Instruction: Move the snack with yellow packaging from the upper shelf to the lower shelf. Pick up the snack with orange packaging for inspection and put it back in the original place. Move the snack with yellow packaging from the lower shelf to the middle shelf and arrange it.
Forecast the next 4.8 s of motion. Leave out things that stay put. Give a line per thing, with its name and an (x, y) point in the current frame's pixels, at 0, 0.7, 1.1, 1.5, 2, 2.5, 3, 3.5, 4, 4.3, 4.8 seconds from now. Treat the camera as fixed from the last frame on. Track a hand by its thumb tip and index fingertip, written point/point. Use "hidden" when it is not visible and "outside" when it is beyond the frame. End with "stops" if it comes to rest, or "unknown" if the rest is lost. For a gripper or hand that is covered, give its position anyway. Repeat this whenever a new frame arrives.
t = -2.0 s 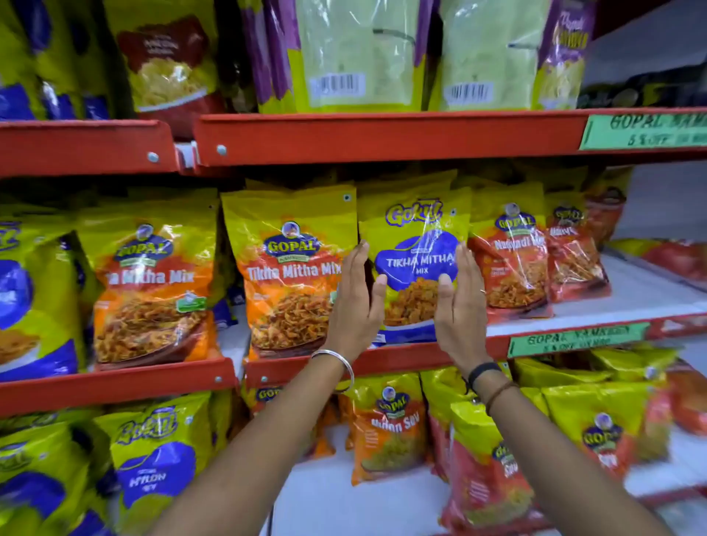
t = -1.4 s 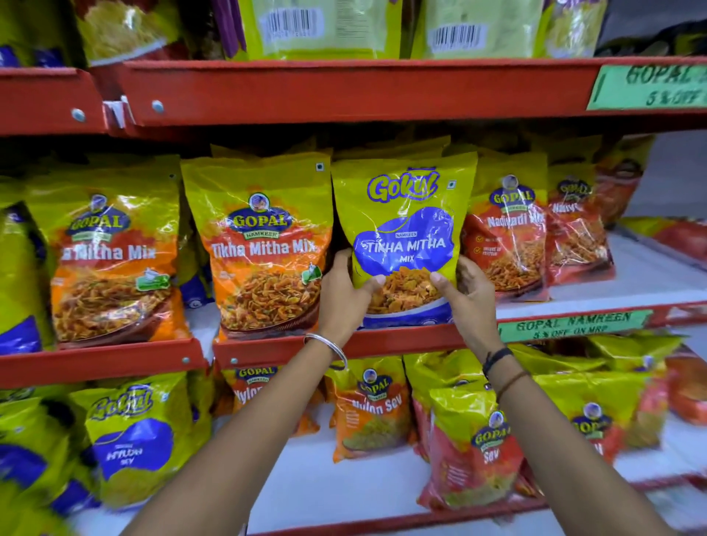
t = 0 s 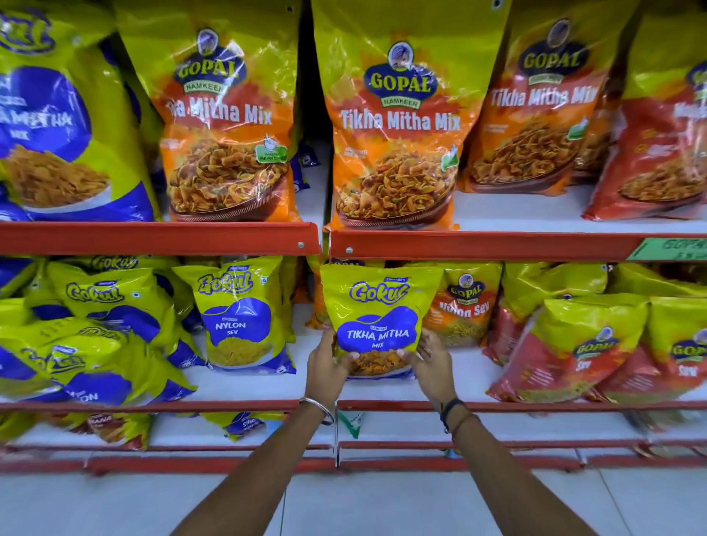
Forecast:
orange Gopal Tikha Mitha Mix bag: (221, 111) (221, 111) (221, 112) (208, 106) (311, 158) (411, 255) (492, 221) (591, 116) (555, 126) stops
left hand: (359, 354)/(345, 333) (266, 245)/(258, 224) (177, 151)/(163, 132) (190, 172)/(176, 150) (270, 233)/(251, 199) (379, 302)/(369, 283) (452, 271)/(432, 240) (542, 176)/(512, 137) (512, 203)/(496, 153) (382, 286)/(379, 265) (354, 352)/(343, 325)
right hand: (399, 352)/(409, 330) (359, 250)/(361, 240) (251, 156)/(282, 153) (244, 144)/(271, 138) (356, 205)/(372, 183) (455, 281)/(460, 277) (535, 257)/(537, 251) (623, 163)/(634, 139) (622, 171)/(649, 147) (492, 300)/(490, 286) (389, 343)/(393, 324)

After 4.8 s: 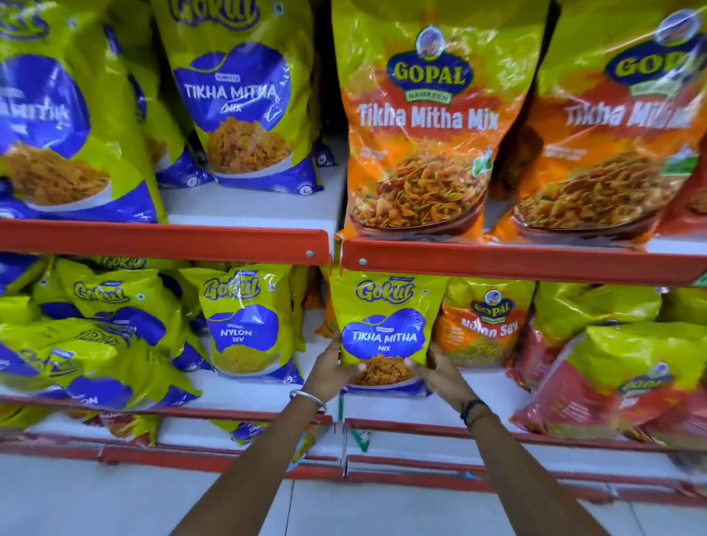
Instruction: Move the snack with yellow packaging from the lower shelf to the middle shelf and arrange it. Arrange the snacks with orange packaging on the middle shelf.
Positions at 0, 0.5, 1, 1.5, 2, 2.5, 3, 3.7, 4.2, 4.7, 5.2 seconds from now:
yellow and blue Gokul Tikha Mitha Mix bag: (384, 332) (376, 358) (292, 268) (267, 216) (240, 105) (244, 123) (254, 130) (230, 112) (234, 116) stops
orange Gopal Tikha Mitha Mix bag: (429, 116) (429, 116) (429, 116) (429, 116) (429, 116) (429, 116) (429, 116) (429, 116) (427, 119) (391, 129) (391, 129)
left hand: (365, 368)/(355, 337) (343, 404)/(339, 373) (231, 338)/(237, 300) (198, 287)/(204, 253) (191, 166)/(175, 130) (154, 58)/(166, 64) (164, 29)/(144, 17) (236, 158)/(203, 100) (428, 163)/(416, 94) (505, 83)/(505, 46) (542, 33)/(529, 53)
right hand: (404, 361)/(409, 338) (396, 402)/(404, 372) (321, 335)/(336, 319) (303, 283)/(309, 258) (267, 168)/(281, 134) (261, 77)/(296, 73) (311, 18)/(315, 32) (250, 163)/(284, 103) (449, 165)/(482, 105) (649, 119)/(651, 75) outside

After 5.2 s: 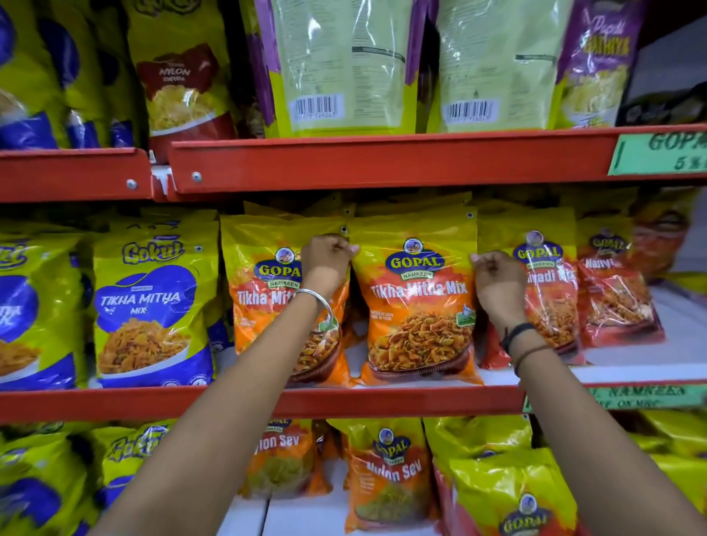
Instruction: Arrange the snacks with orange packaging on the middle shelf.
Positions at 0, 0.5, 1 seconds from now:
left hand: (357, 245)/(353, 255) (384, 298)/(366, 260) (400, 346)/(387, 303)
right hand: (475, 254)/(471, 267) (437, 316)/(458, 280) (420, 339)/(442, 299)

